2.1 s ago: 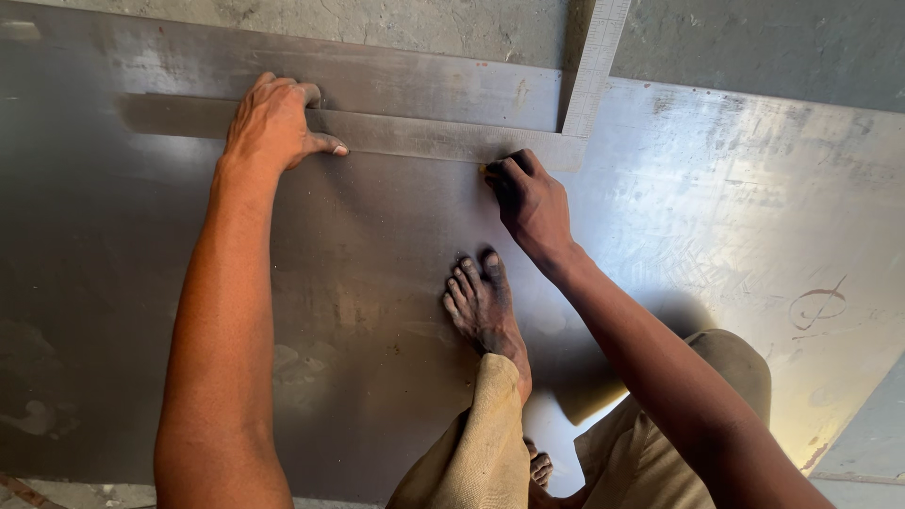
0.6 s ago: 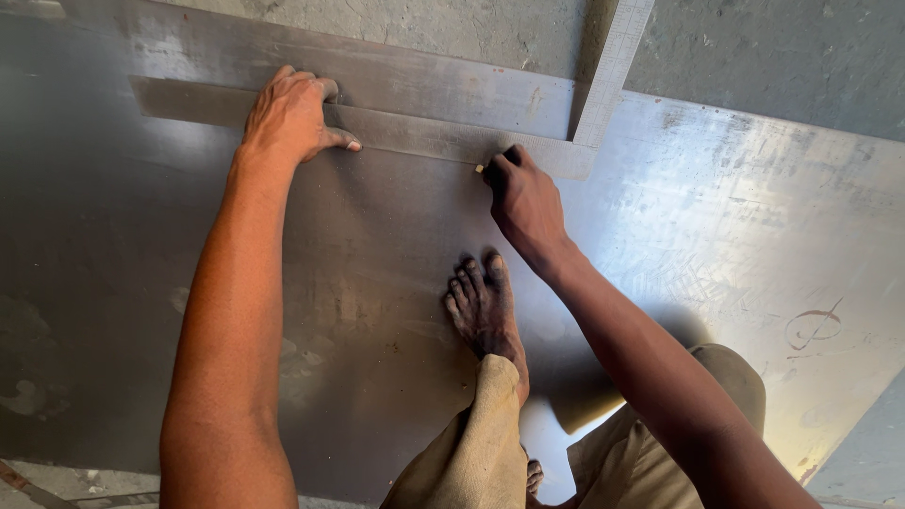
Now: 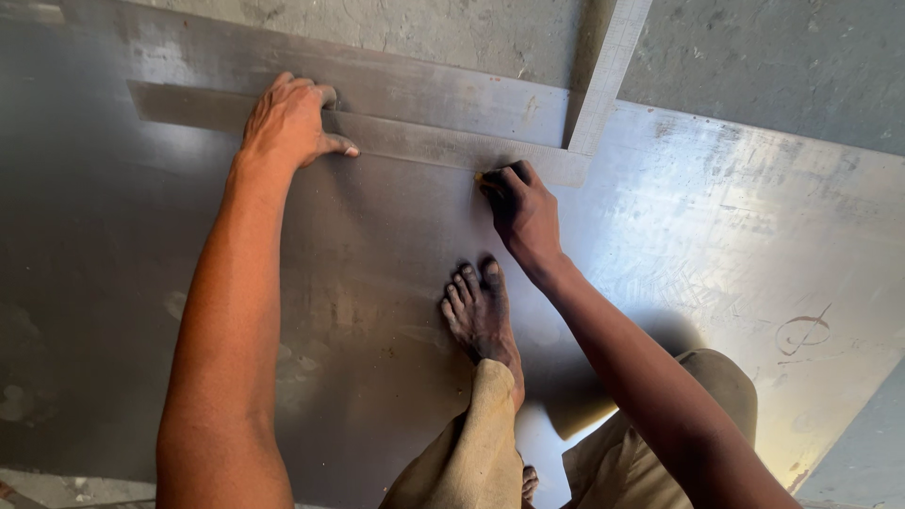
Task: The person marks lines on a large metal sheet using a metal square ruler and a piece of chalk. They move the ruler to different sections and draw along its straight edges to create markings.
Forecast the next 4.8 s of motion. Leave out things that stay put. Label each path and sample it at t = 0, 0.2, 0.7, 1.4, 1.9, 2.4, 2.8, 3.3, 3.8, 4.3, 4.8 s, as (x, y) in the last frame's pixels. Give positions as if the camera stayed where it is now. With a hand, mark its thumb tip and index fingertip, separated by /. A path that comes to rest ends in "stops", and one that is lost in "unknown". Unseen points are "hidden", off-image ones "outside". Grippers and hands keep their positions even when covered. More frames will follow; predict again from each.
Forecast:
metal L-shaped square ruler: (445, 148) (447, 148) (445, 146) (441, 186) (489, 227) (488, 206) (491, 175) (467, 187) (451, 243) (450, 250) (432, 328)
small piece of chalk: (479, 177) (478, 175) (491, 180) (585, 150) (542, 56) (546, 38) (542, 22) (488, 229) (445, 394) (445, 375) (503, 353)
left hand: (357, 160)/(334, 106) (356, 161)/(334, 106) (356, 160)/(332, 106) (339, 245)/(295, 202) (450, 388)/(414, 396) (470, 360)/(435, 357) (470, 329)/(428, 322) (420, 308)/(423, 309) (432, 311)/(415, 311) (431, 316)/(411, 315) (411, 408)/(381, 411)
right hand: (488, 189)/(488, 177) (490, 187)/(491, 185) (500, 191)/(503, 182) (572, 154)/(572, 149) (547, 52)/(553, 54) (562, 8)/(550, 23) outside (496, 351)/(491, 351) (441, 394)/(433, 395) (439, 372)/(434, 377) (501, 363)/(496, 359)

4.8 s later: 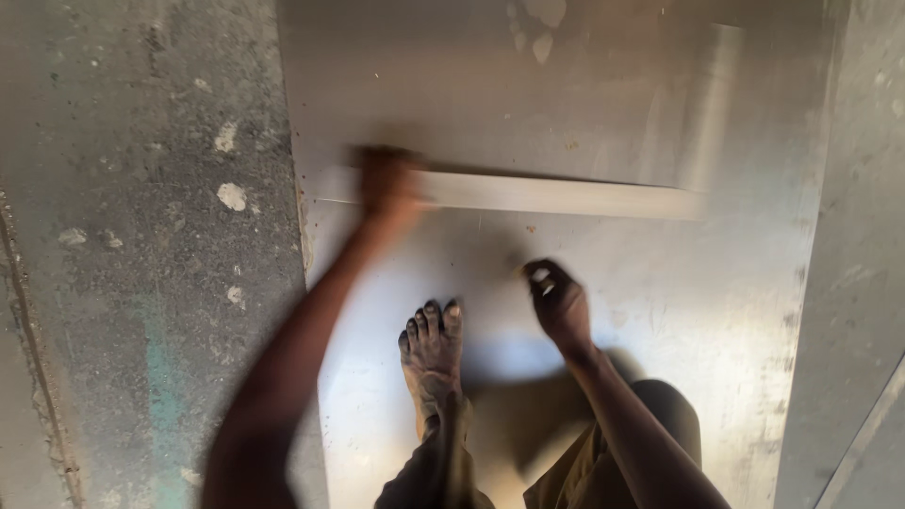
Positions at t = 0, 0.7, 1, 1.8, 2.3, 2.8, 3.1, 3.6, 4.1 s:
metal L-shaped square ruler: (573, 197) (364, 211) (364, 216) (364, 207) (361, 206) stops
small piece of chalk: (539, 276) (448, 258) (496, 282) (365, 228) (354, 225) (359, 232) (355, 226) (360, 231) hidden
left hand: (434, 193)/(415, 157) (269, 232)/(235, 202) (278, 234)/(231, 208) (283, 228)/(233, 193) (286, 225)/(234, 190) (285, 224)/(234, 186) (285, 225)/(236, 189) (287, 223)/(234, 182) (287, 224)/(234, 179)
right hand: (525, 277)/(522, 272) (458, 262)/(455, 258) (498, 289)/(493, 281) (368, 239)/(367, 231) (353, 227)/(356, 226) (361, 245)/(359, 246) (352, 223)/(353, 225) (360, 245)/(358, 244) (370, 308)/(373, 300)

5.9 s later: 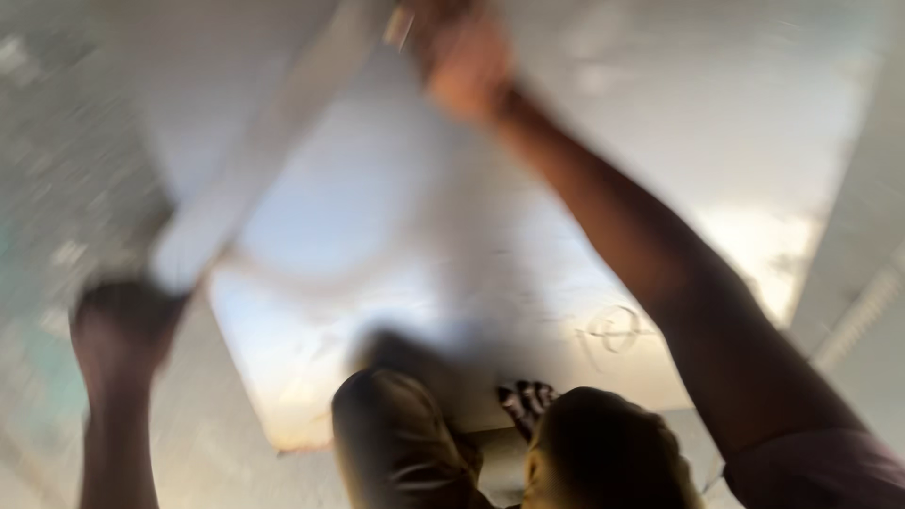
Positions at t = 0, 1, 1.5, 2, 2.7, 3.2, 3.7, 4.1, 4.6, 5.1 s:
metal L-shaped square ruler: (304, 92) (677, 315) (642, 301) (668, 308) (646, 323) (357, 349) (301, 325) (316, 336) (308, 332) (299, 328)
small piece of chalk: (399, 27) (796, 315) (809, 311) (434, 320) (474, 326) (510, 331) (427, 302) (459, 296) (399, 342) (302, 370)
left hand: (193, 286)/(150, 299) (477, 340)/(463, 304) (474, 319)/(463, 272) (498, 278)/(482, 262) (507, 278)/(490, 275) (210, 367)/(151, 360) (223, 368)/(178, 348) (231, 375)/(187, 352) (234, 370)/(186, 336) (235, 366)/(183, 333)
right hand: (429, 58)/(431, 32) (821, 310)/(803, 309) (792, 301)/(790, 304) (449, 334)/(449, 317) (455, 339)/(456, 328) (510, 334)/(513, 330) (436, 306)/(428, 297) (470, 306)/(459, 297) (411, 348)/(401, 342) (314, 382)/(305, 370)

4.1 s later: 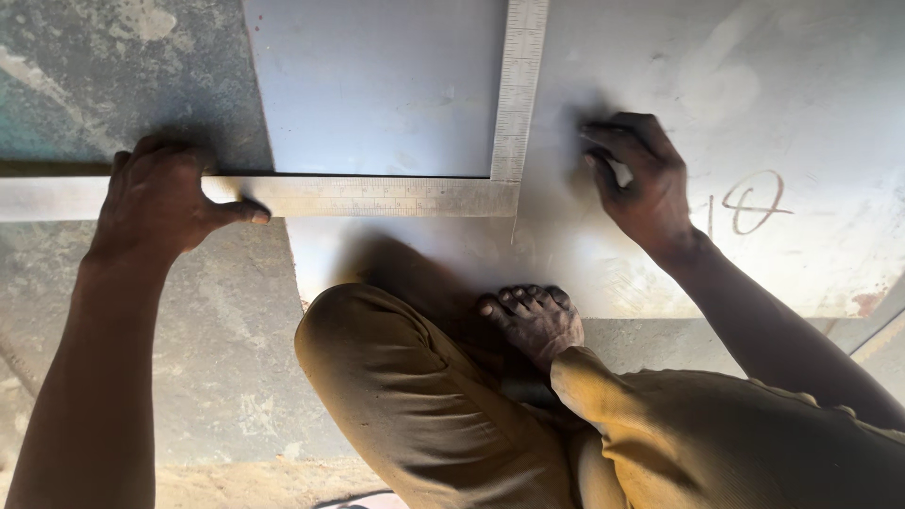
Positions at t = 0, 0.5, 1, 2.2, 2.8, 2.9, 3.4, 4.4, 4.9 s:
metal L-shaped square ruler: (368, 197) (359, 190) (352, 179) (360, 176) (360, 176) (360, 172) (480, 101) (683, 178) (703, 166)
small piece of chalk: (585, 136) (506, 182) (362, 219) (364, 229) (634, 232) (691, 232) (895, 234) hidden hidden
left hand: (263, 223)/(206, 186) (266, 219)/(205, 168) (270, 212)/(203, 159) (271, 207)/(207, 150) (272, 204)/(209, 146) (272, 203)/(210, 145) (392, 133)/(358, 59) (725, 51)/(718, 10) (752, 28)/outside
right hand: (596, 152)/(590, 134) (518, 194)/(512, 181) (374, 238)/(365, 220) (376, 240)/(364, 230) (380, 240)/(376, 236) (413, 269)/(395, 266) outside (800, 280)/(825, 287) unknown

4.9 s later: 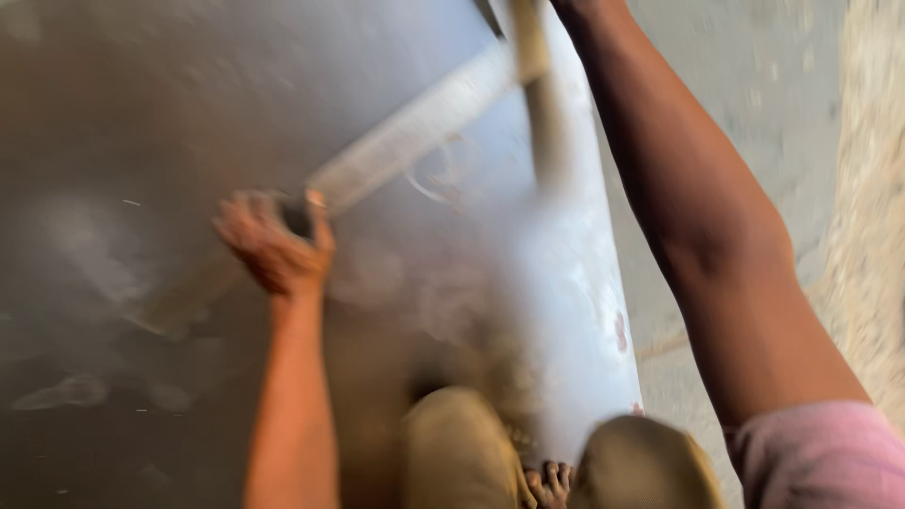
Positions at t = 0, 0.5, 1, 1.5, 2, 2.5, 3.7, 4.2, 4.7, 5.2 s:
metal L-shaped square ruler: (417, 127) (518, 287) (523, 358) (511, 335) (509, 342) (506, 342) (512, 341) stops
small piece of chalk: hidden hidden (656, 317) (678, 380) (627, 358) (623, 346) (627, 347) (594, 389) (609, 355) (607, 346)
left hand: (311, 198)/(267, 201) (419, 340)/(378, 318) (420, 392)/(390, 381) (426, 391)/(394, 368) (428, 399)/(394, 375) (428, 399)/(394, 377) (429, 395)/(400, 374) (437, 398)/(407, 360) stops

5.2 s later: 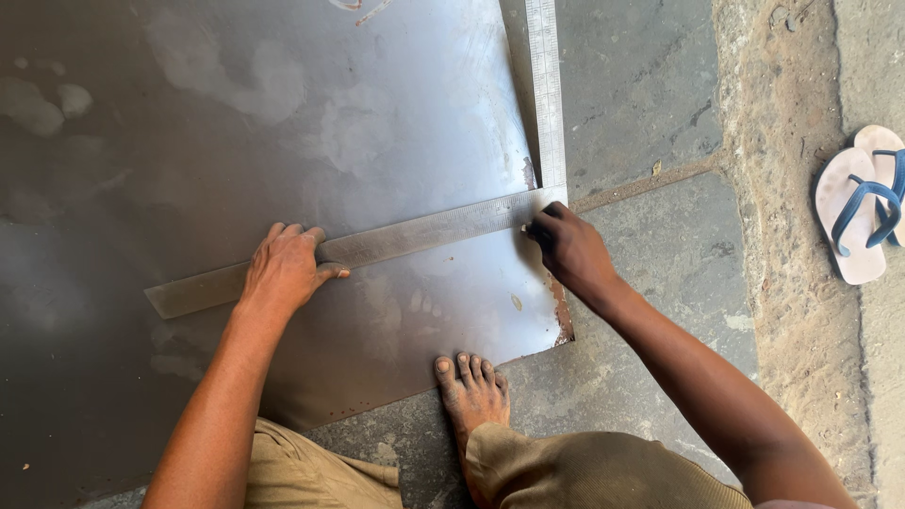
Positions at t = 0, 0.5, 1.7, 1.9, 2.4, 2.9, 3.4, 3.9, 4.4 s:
metal L-shaped square ruler: (434, 229) (436, 229) (395, 251) stops
small piece of chalk: (525, 228) (528, 229) (519, 256) (520, 257) (461, 253) (460, 249) (460, 250) (474, 283) (460, 256)
left hand: (346, 280)/(320, 246) (347, 276)/(321, 239) (302, 308)/(269, 274) (304, 305)/(270, 270) (308, 301)/(275, 266) (308, 303)/(277, 268) (308, 302)/(278, 267) (310, 298)/(277, 260) (311, 302)/(277, 272)
right hand: (530, 232)/(533, 231) (533, 241)/(534, 234) (527, 271)/(520, 256) (525, 271)/(518, 256) (471, 261)/(470, 251) (475, 257)/(477, 259) (472, 259)/(467, 252) (480, 295)/(475, 286) (474, 268)/(466, 256)

